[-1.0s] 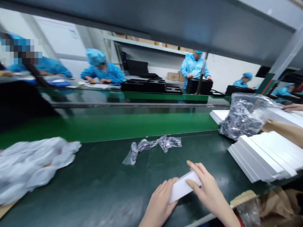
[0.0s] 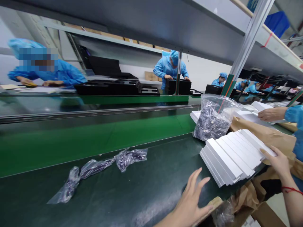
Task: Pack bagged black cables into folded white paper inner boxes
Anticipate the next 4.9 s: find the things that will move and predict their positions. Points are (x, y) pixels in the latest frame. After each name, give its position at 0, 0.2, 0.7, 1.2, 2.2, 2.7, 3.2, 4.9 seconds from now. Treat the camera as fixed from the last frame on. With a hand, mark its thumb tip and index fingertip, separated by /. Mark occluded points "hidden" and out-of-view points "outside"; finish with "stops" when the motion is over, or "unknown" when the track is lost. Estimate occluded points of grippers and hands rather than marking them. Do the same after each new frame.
long white paper box: (224, 158) (224, 158) (224, 158) (224, 157) (195, 186) (218, 155) (220, 154) outside
large clear bag of black cables: (214, 119) (214, 119) (214, 119) (214, 119) (214, 119) (214, 119) (214, 119) (185, 131)
left hand: (209, 209)/(208, 180) (241, 192)/(231, 162) (238, 187)/(232, 170) (213, 147)/(209, 140) (190, 201)/(189, 177) (222, 168)/(217, 159) (226, 170)/(213, 154) (160, 125)/(163, 129)
right hand: (261, 148)/(267, 148) (264, 145)/(266, 144) (262, 142)/(262, 142) unknown

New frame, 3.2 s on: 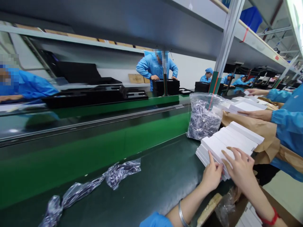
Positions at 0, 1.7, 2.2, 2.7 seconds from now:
long white paper box: (214, 150) outside stops
pair of white paper boxes: hidden (209, 181) (233, 202) outside
large clear bag of black cables: (205, 117) (177, 134) (135, 147) (129, 161)
left hand: (221, 166)/(208, 152) (150, 132)/(154, 136) (118, 145)/(110, 154) (125, 147)/(108, 164)
right hand: (227, 154)/(223, 148) (208, 187)/(200, 175) (229, 209)/(238, 184) outside

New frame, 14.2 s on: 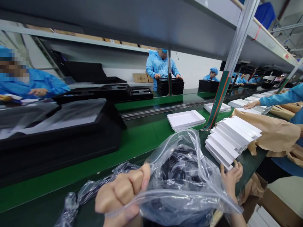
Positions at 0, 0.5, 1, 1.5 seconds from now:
large clear bag of black cables: (182, 183) (186, 197) (178, 199) (179, 150)
left hand: (122, 218)/(112, 215) outside outside/(162, 223) (187, 172)/(162, 159)
right hand: (223, 165)/(234, 159) (198, 177)/(204, 155) (174, 180)/(179, 165) (166, 152)/(168, 139)

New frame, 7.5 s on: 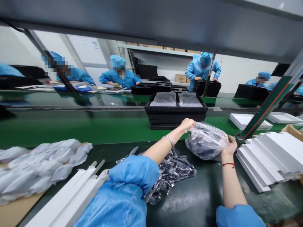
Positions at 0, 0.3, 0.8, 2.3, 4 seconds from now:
large clear bag of black cables: (207, 141) (194, 139) (193, 138) (184, 139) (184, 139)
open-ended white paper box: hidden hidden hidden (59, 171) (156, 204)
left hand: (197, 121)/(195, 120) (181, 123)/(179, 118) (176, 128)/(177, 115) (70, 167)/(57, 166) (163, 212)/(156, 197)
right hand: (223, 129)/(220, 128) (209, 124)/(213, 119) (198, 145)/(202, 132) (164, 188)/(166, 180) unknown

